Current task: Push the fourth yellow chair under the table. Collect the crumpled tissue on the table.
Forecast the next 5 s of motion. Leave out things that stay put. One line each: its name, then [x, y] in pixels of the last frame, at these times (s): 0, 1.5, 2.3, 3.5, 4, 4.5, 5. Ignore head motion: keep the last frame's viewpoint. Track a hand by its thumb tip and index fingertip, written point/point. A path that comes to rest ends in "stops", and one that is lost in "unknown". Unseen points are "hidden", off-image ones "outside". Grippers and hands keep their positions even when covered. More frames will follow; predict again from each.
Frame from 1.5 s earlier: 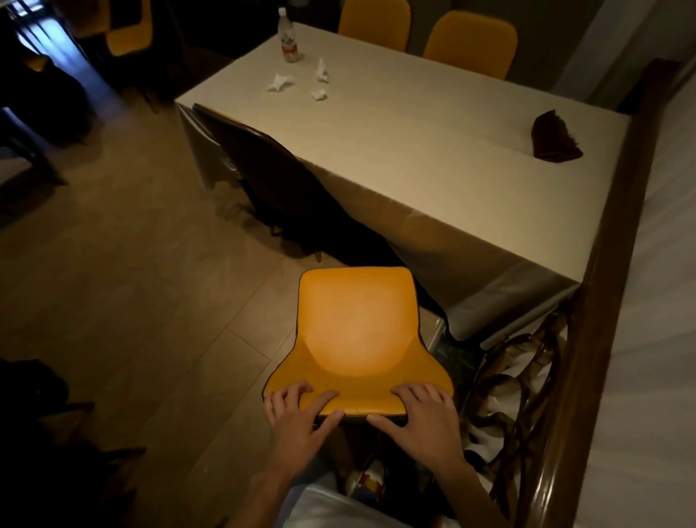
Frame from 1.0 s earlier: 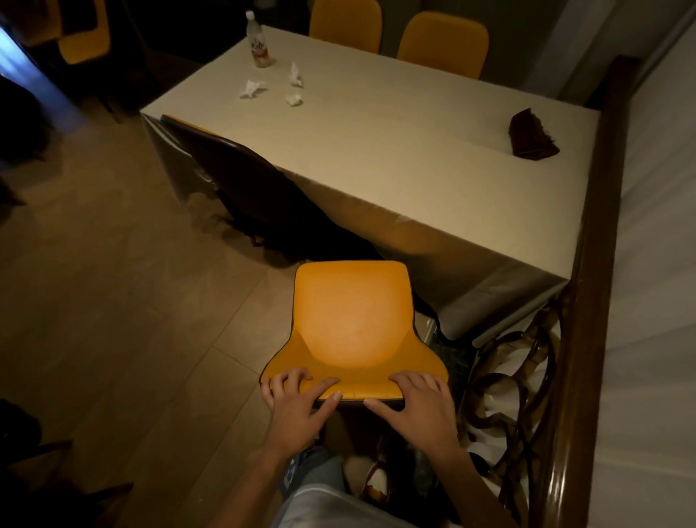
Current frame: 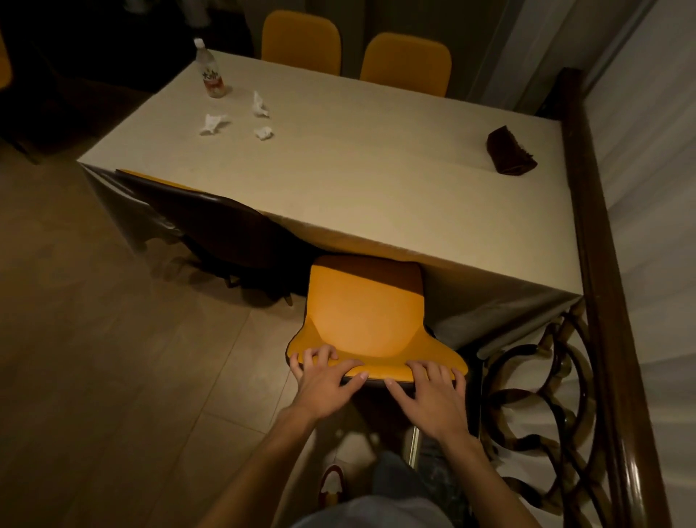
yellow chair: [370, 332] [370, 264] [360, 252] stops
left hand: [364, 371]/[358, 364] [356, 243]/[355, 244] [344, 219]/[344, 227] [279, 282]/[275, 282] [168, 287]/[174, 292] [67, 250]/[74, 256] [26, 189]/[34, 198]
right hand: [391, 379]/[406, 364] [375, 261]/[392, 264] [363, 234]/[378, 242] [316, 270]/[323, 259] [203, 266]/[213, 255] [98, 229]/[114, 220] [56, 173]/[75, 173]

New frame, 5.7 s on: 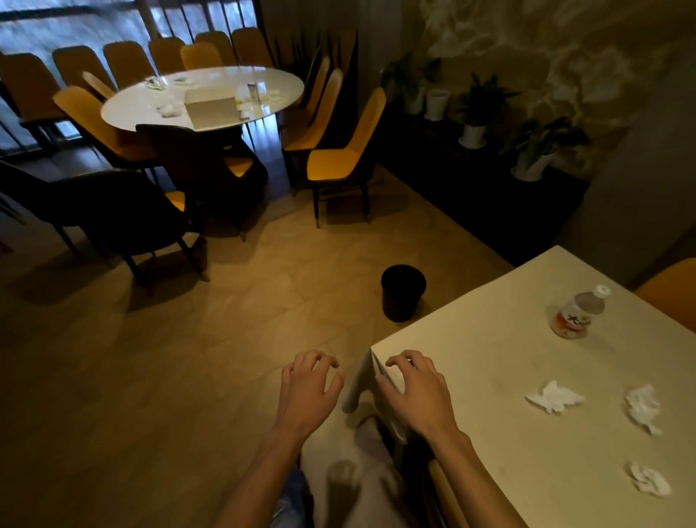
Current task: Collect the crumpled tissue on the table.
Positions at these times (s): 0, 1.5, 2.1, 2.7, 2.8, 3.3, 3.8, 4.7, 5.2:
crumpled white tissue: [555, 397] [555, 397] [555, 397] [555, 397] [555, 397] [555, 397] [565, 402] [653, 489] [655, 436]
left hand: [340, 371]/[338, 367] [409, 215]/[411, 223] [499, 228]/[500, 240] [524, 282]/[533, 289] [531, 294]/[543, 304] [550, 361]/[574, 375] [555, 369]/[574, 384] stops
right hand: [377, 374]/[386, 362] [421, 230]/[435, 236] [500, 248]/[514, 259] [526, 282]/[536, 296] [528, 299]/[538, 312] [546, 372]/[553, 389] [574, 390]/[580, 401] [650, 457]/[663, 475] [659, 425]/[674, 424]

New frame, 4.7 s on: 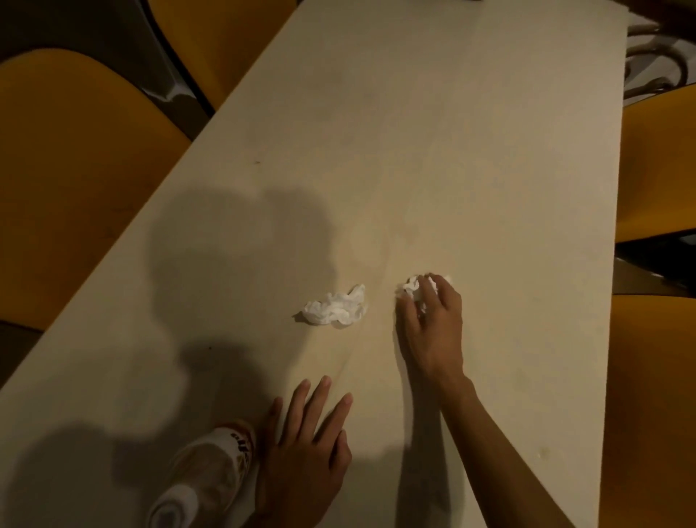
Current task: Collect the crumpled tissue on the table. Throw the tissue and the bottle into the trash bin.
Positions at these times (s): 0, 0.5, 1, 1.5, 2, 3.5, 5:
crumpled white tissue: [426, 287] [382, 297] [332, 305] [348, 313] [459, 386] outside [62, 494]
crumpled white tissue: [335, 309] [335, 309] [307, 315] hidden hidden hidden hidden
left hand: [337, 439]/[347, 399] [338, 439]/[348, 399] [337, 434]/[337, 412] [337, 435]/[343, 397] [340, 444]/[349, 401] outside outside/[52, 499]
right hand: [409, 298]/[414, 283] [382, 300]/[378, 288] [286, 328]/[313, 299] [338, 316]/[333, 308] [458, 399]/[459, 375] outside outside/[219, 457]

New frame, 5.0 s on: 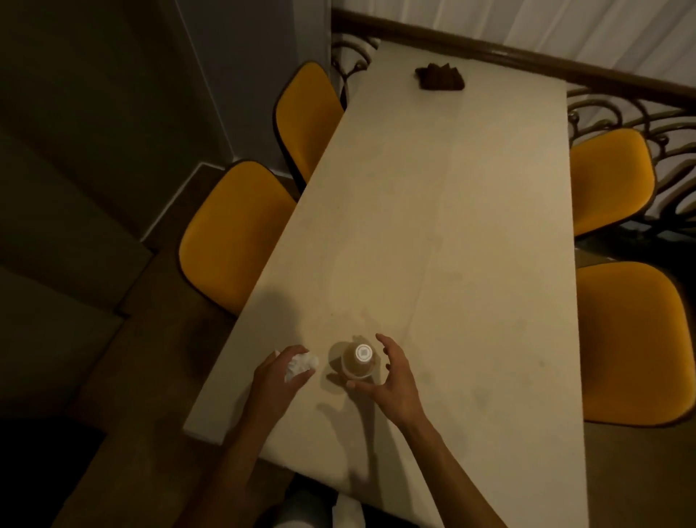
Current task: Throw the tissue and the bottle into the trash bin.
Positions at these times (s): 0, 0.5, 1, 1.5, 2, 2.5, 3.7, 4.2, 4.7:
crumpled white tissue: [300, 365] [299, 360] [323, 357] [324, 352] [297, 508] outside outside outside outside
plastic bottle with white cap: [360, 360] [359, 363] [399, 363] [402, 402] outside outside outside outside outside
left hand: [314, 372]/[308, 356] [312, 366]/[306, 355] [340, 367]/[334, 347] [331, 370]/[338, 352] outside/[304, 524] outside outside outside outside
right hand: [345, 385]/[374, 337] [341, 378]/[361, 345] [384, 381]/[411, 344] [382, 405]/[429, 395] outside outside outside outside outside

